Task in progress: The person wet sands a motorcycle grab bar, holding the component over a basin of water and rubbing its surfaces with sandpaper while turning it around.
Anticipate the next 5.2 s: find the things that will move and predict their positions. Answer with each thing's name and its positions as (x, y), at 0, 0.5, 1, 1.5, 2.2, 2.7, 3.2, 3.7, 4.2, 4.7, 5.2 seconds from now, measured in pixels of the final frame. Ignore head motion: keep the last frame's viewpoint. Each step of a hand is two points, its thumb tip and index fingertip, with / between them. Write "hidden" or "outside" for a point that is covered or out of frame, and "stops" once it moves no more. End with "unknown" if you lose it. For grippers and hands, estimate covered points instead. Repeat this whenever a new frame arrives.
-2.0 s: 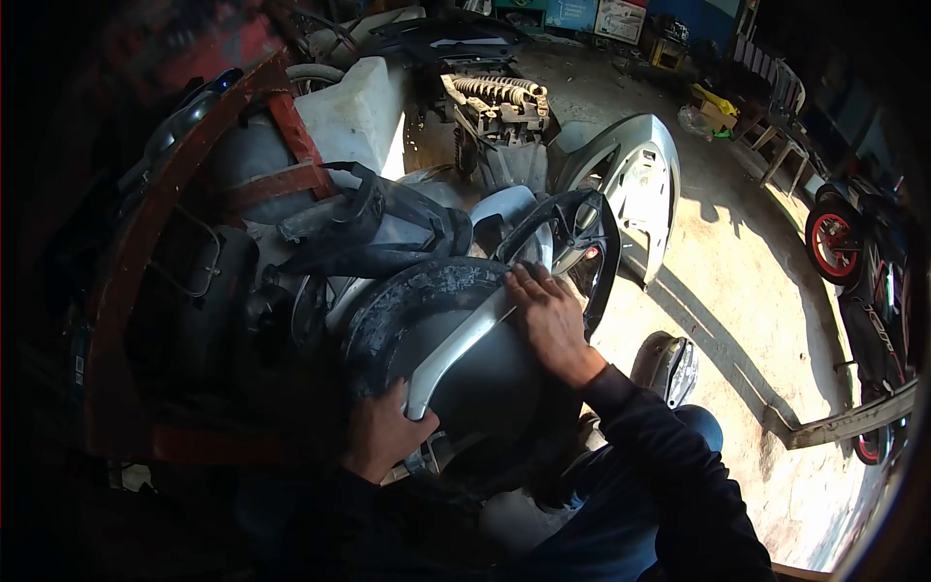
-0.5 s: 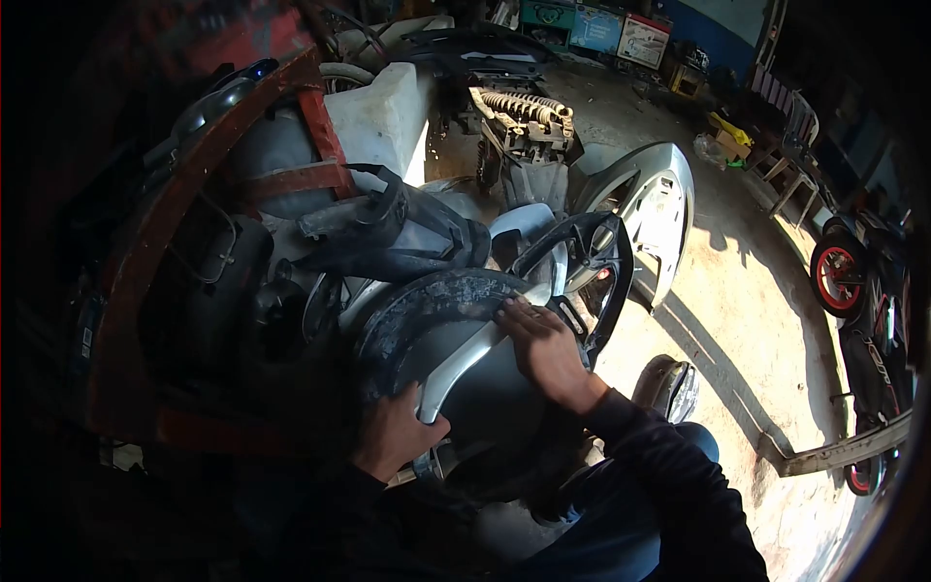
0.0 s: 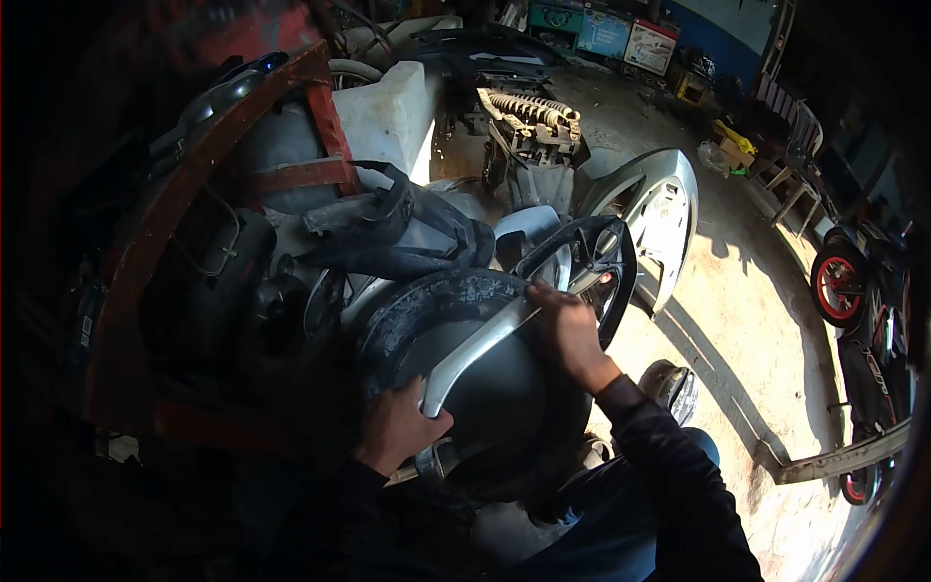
silver motorcycle grab bar: (460, 359) (460, 365) (447, 366) (442, 368) (454, 378) (453, 383) (450, 373) (449, 358) (445, 366) (475, 345) (451, 347)
small dark piece of sandpaper: (511, 305) (485, 316) (459, 327) (471, 320) hidden hidden (493, 338) (486, 308) (467, 329) (447, 350) (458, 341)
right hand: (547, 315)/(534, 296) (558, 310)/(543, 290) (477, 360)/(456, 332) (484, 353)/(471, 320) (497, 403)/(459, 359) (485, 433)/(446, 397) (516, 383)/(490, 350) (497, 346)/(485, 311) (476, 376)/(468, 344) (460, 398)/(445, 367) (468, 388)/(452, 362)

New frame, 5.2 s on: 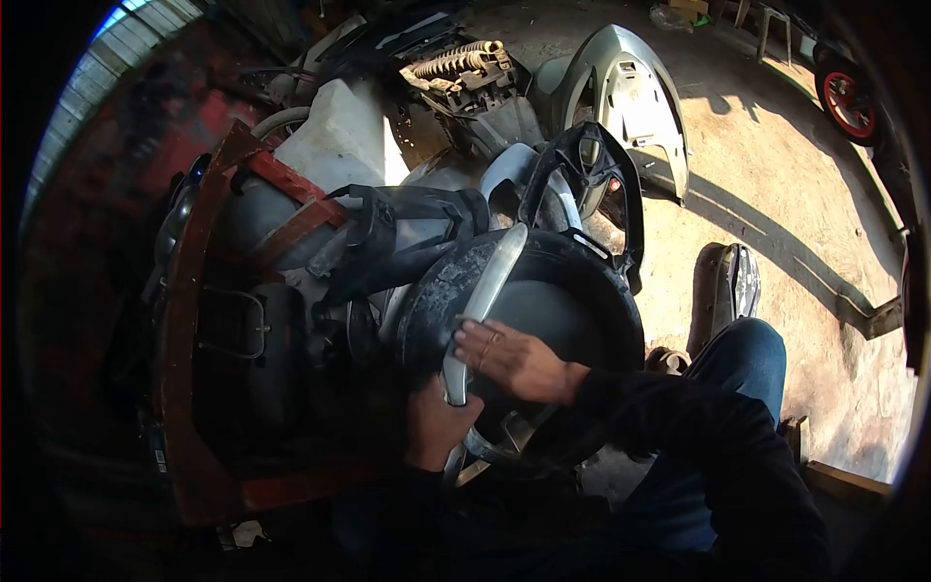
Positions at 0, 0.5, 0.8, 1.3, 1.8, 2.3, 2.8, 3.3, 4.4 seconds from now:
silver motorcycle grab bar: (464, 332) (462, 342) (466, 331) (468, 329) (466, 335) (451, 386) (472, 381) (463, 384) (445, 372)
small dark piece of sandpaper: (460, 327) hidden hidden hidden hidden (440, 348) (450, 360) (463, 340) (444, 425)
left hand: (468, 395)/(453, 384) (468, 393)/(451, 380) (470, 393)/(455, 377) (471, 396)/(456, 381) (470, 391)/(449, 381) (463, 448)/(430, 380) (460, 433)/(452, 388) (453, 430)/(444, 388) (439, 435)/(433, 377)
right hand: (490, 367)/(460, 350) (492, 344)/(470, 323) (522, 284)/(499, 265) (526, 271)/(509, 252) (509, 296)/(487, 278) (478, 384)/(445, 368) (493, 389)/(450, 370) (500, 376)/(466, 352) (487, 436)/(449, 432)

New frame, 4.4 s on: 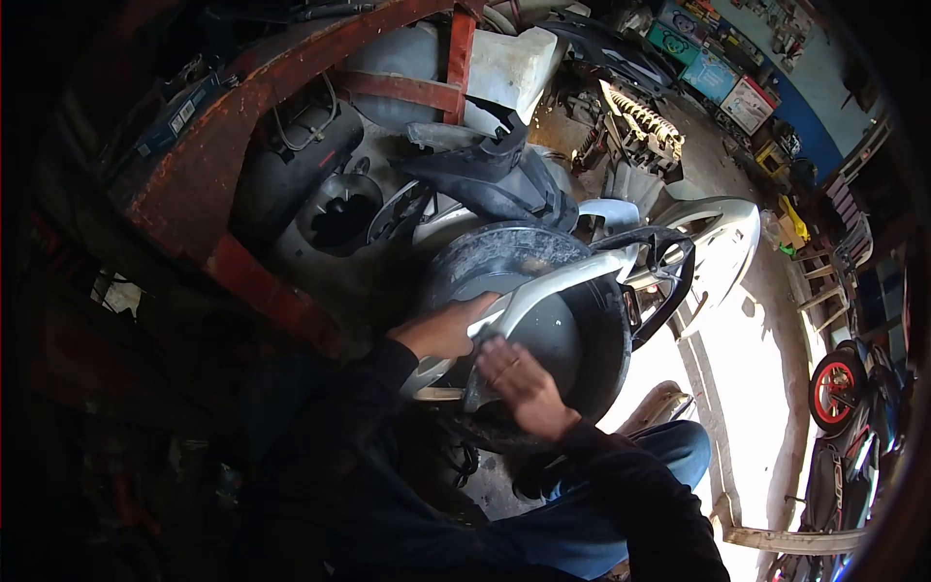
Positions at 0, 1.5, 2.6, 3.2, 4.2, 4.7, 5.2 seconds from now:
silver motorcycle grab bar: (519, 301) (501, 293) (507, 284) (515, 278) (521, 273) (514, 281) (535, 296)
small dark piece of sandpaper: (486, 340) (528, 259) hidden hidden hidden hidden hidden
left hand: (467, 347)/(499, 297) (462, 326)/(480, 280) (473, 324)/(481, 284) (470, 328)/(486, 280) (477, 330)/(489, 285) (473, 330)/(486, 285) (485, 337)/(496, 304)
right hand: (513, 376)/(490, 350) (530, 302)/(519, 269) (494, 329)/(516, 296) (537, 290)/(558, 262) (611, 242)/(602, 230) (560, 285)/(566, 251) (586, 286)/(578, 262)

